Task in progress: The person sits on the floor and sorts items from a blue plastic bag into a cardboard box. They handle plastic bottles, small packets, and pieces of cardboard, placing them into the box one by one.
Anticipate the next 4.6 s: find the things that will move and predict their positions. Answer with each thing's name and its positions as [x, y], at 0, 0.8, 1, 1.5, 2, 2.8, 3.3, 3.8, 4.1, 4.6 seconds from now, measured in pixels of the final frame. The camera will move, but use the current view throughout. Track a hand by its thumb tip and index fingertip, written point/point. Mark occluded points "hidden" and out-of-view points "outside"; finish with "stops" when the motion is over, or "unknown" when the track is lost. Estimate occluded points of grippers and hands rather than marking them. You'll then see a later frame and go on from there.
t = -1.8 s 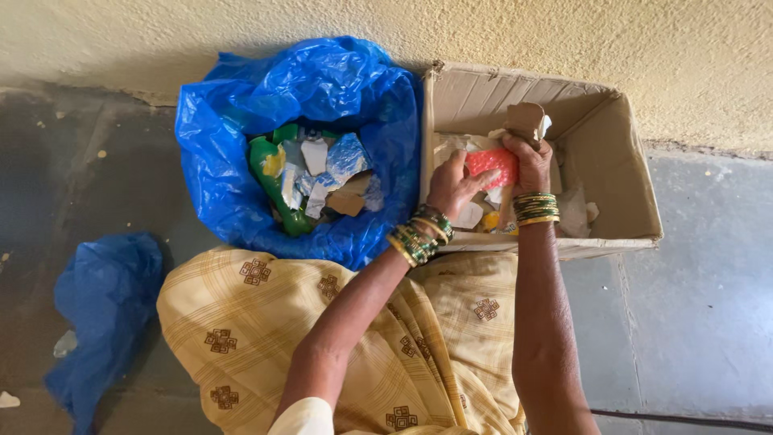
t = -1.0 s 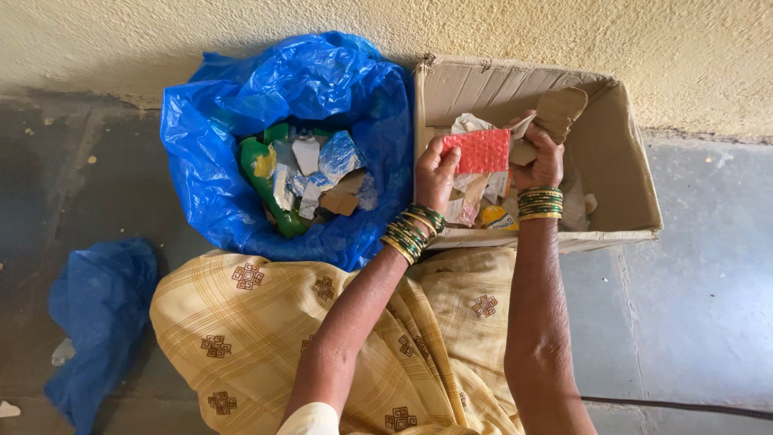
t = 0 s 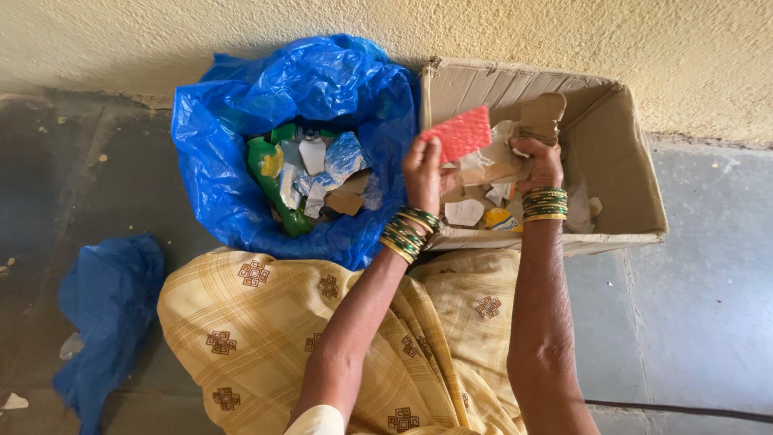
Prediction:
red bubble wrap piece: [458, 134] [296, 166] stops
clear plastic with brown tape: [489, 163] [492, 153] [494, 158] [393, 126] [338, 162] stops
rounded brown cardboard piece: [542, 116] [551, 116] [554, 114] [557, 110] [490, 134] [449, 136] [380, 154] [314, 170] stops
small white paper scrap: hidden hidden hidden [530, 142] [493, 174] [493, 168] [491, 153] [489, 155] [421, 131] [297, 140]
left hand: [435, 138]/[442, 132] [492, 162]/[463, 129] [481, 162]/[474, 157] [383, 144]/[377, 134] [476, 150]/[454, 121] [428, 128]/[429, 120] [350, 141]/[317, 127] [479, 164]/[488, 144] [420, 146]/[417, 144] [487, 179]/[476, 133]
right hand: [519, 139]/[524, 124] [524, 141]/[526, 123] [525, 139]/[531, 119] [532, 131]/[526, 118] [489, 161]/[480, 151] [489, 156]/[484, 149] [536, 117]/[505, 129] [528, 119]/[499, 134] [540, 114]/[504, 129] [550, 117]/[504, 126]

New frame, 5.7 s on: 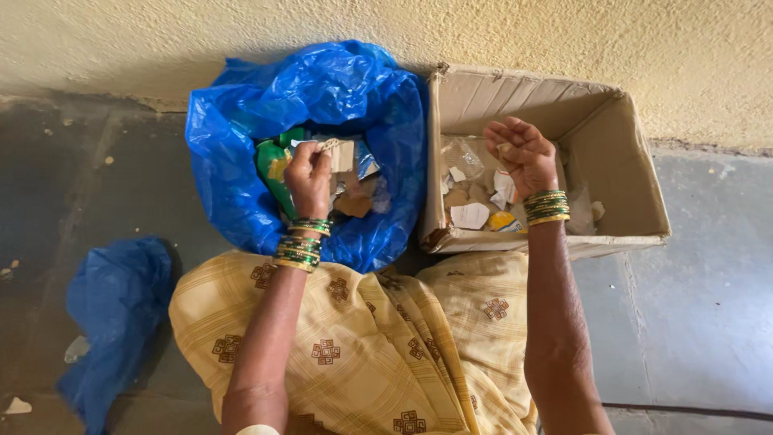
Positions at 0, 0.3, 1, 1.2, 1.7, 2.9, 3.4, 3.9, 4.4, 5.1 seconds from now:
flat white paper piece: [470, 216] [470, 216] [470, 216] [470, 216] [470, 216] hidden [472, 218] [486, 162] [368, 174] [312, 192]
left hand: [328, 151]/[324, 149] [330, 157]/[312, 140] [350, 162]/[330, 144] [353, 162]/[334, 144] [337, 157]/[330, 153] [319, 157]/[307, 146] [338, 164]/[314, 144] [439, 178]/[421, 154] [356, 164]/[354, 158] [364, 175]/[339, 150]
right hand: [506, 147]/[509, 118] [475, 137]/[464, 115] [454, 158]/[476, 139] [462, 167]/[470, 159] [491, 95]/[487, 89] [455, 228]/[451, 228] [458, 217]/[458, 217] [486, 154]/[482, 150] [450, 142]/[446, 147] [434, 198]/[429, 185]

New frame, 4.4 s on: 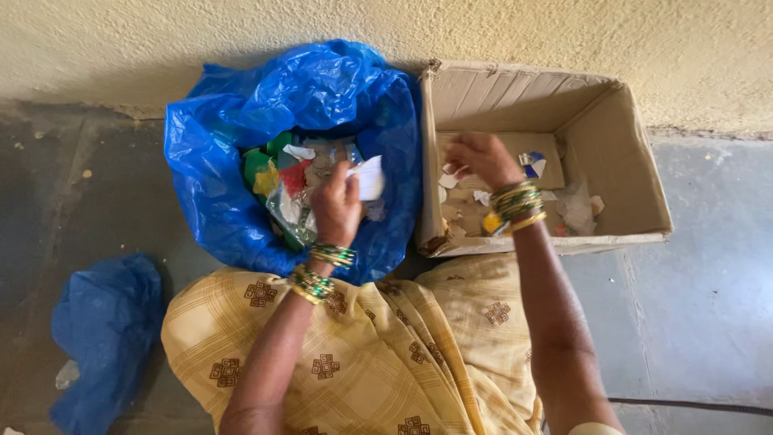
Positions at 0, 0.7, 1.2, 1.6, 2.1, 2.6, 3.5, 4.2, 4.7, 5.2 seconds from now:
flat white paper piece: [367, 179] [317, 197] stops
beige cardboard scrap: hidden hidden hidden hidden [500, 154] [489, 151] [490, 157] [468, 159] [299, 145] [321, 157]
crumpled white paper scrap: hidden hidden hidden hidden [482, 133] [481, 134] [493, 124] [501, 127] [491, 132] [472, 142]
folded white paper strip: hidden hidden hidden hidden [512, 124] [517, 138] [526, 140] [536, 142] [532, 142] [514, 145]
left hand: [355, 172]/[353, 166] [363, 182]/[336, 157] [365, 183]/[338, 158] [364, 183]/[336, 158] [371, 181]/[359, 165] [493, 162]/[479, 160] [337, 138]/[309, 134] [458, 170]/[455, 176] [306, 157]/[310, 166] [388, 164]/[380, 158]
right hand: [452, 146]/[447, 150] [433, 197]/[427, 183] [428, 223]/[425, 226] [456, 228]/[459, 228] [496, 127]/[495, 125] [501, 134]/[505, 129] [510, 134]/[515, 128] [516, 135]/[523, 125] [505, 135]/[513, 130] [486, 144]/[495, 138]

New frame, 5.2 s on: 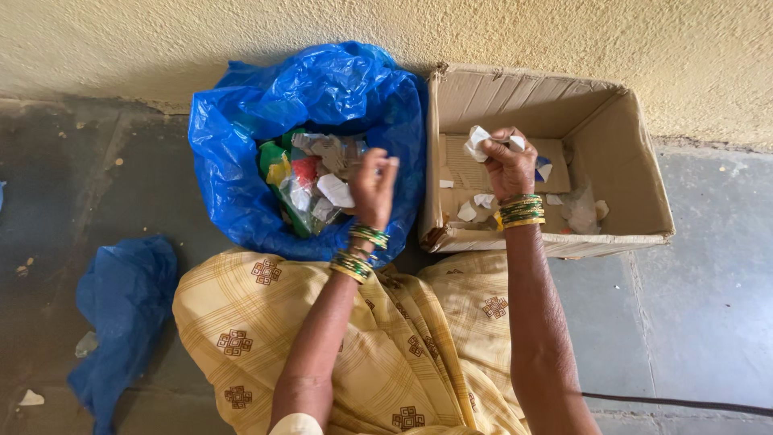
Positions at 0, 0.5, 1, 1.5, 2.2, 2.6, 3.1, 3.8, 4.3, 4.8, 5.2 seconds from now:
crumpled white paper scrap: [477, 143] [460, 152] [360, 144] [364, 159] stops
folded white paper strip: [516, 143] [507, 142] [497, 128] [478, 141] [429, 161] hidden hidden hidden hidden hidden hidden
left hand: [395, 159]/[388, 154] [462, 156]/[455, 168] [360, 149]/[346, 142] [480, 144]/[469, 133] [426, 144]/[422, 162] [354, 145]/[353, 153] [317, 166]/[323, 170] [413, 325]/[420, 290] [378, 316]/[384, 298] [330, 215]/[336, 195] [348, 215]/[343, 200]
right hand: [489, 142]/[497, 137] [492, 142]/[488, 137] [531, 126]/[498, 125] [496, 138]/[487, 145] [515, 130]/[506, 141] [503, 125]/[495, 140] [480, 152]/[496, 158] [474, 229]/[498, 235] [477, 233]/[483, 236] [474, 232]/[475, 229] [491, 219]/[493, 219]

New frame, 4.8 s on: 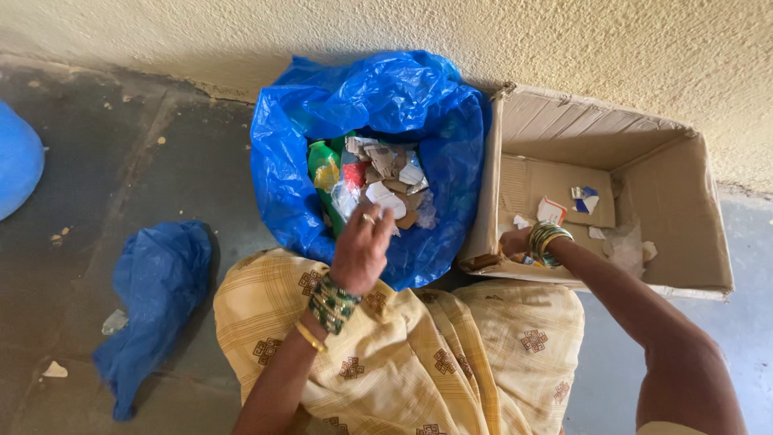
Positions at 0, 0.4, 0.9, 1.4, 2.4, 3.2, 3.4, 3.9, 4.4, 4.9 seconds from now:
tan corrugated cardboard scrap: hidden hidden [545, 169] [553, 163] [427, 139] hidden hidden hidden hidden hidden
long torn brown cardboard piece: hidden hidden [577, 149] [584, 141] [589, 143] [594, 155] [577, 159] [543, 159] [500, 157] [437, 182]
curved white paper piece: hidden hidden [582, 165] [590, 158] [589, 161] [593, 168] [593, 170] [601, 166] [599, 166] [591, 170]
small red plastic scrap: hidden hidden [527, 198] [532, 194] [528, 186] [535, 186] [537, 186] [541, 187] [536, 187] [531, 191]
left hand: [379, 227]/[389, 208] [397, 229]/[395, 214] [493, 205]/[490, 194] [551, 164]/[543, 164] [412, 140]/[415, 149] [558, 175]/[544, 173] [552, 173]/[528, 181] [509, 149]/[514, 152] [482, 144]/[494, 159] [499, 150]/[480, 141]
right hand: [509, 253]/[508, 249] [528, 241]/[530, 241] [564, 186]/[559, 180] [563, 179]/[560, 175] [570, 178]/[564, 172] [568, 173]/[559, 172] [569, 172]/[561, 171] [573, 173]/[572, 168] [572, 173]/[569, 168] [566, 178]/[563, 174]

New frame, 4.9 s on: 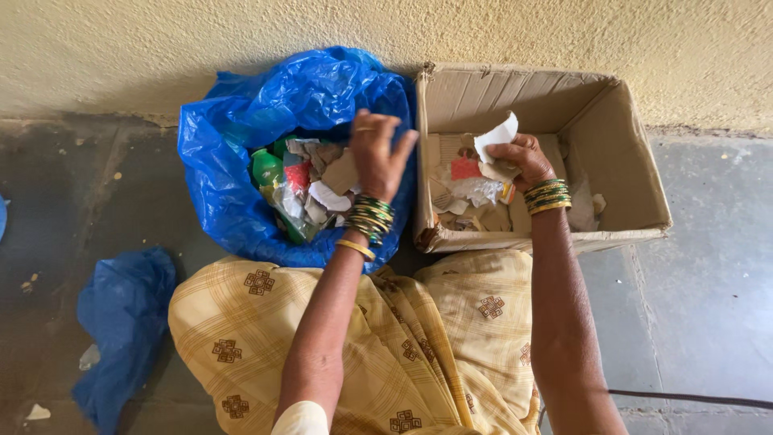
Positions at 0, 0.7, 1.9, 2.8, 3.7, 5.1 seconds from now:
curved white paper piece: [496, 135] [466, 131] [312, 149] stops
small red plastic scrap: [465, 168] [464, 171] hidden [465, 149] [327, 125] [306, 152]
clear crumpled plastic wrap: [476, 190] [476, 189] [482, 189] [481, 177] [462, 160] [475, 147]
left hand: [414, 132]/[397, 126] [456, 126]/[461, 129] [486, 148]/[481, 144] [478, 159]/[463, 142] [350, 127]/[344, 130] [454, 155]/[451, 135]
right hand: [493, 150]/[491, 147] [488, 155]/[486, 144] [489, 153]/[490, 142] [495, 153]/[498, 132] [490, 154]/[495, 135] [496, 145]/[491, 146]

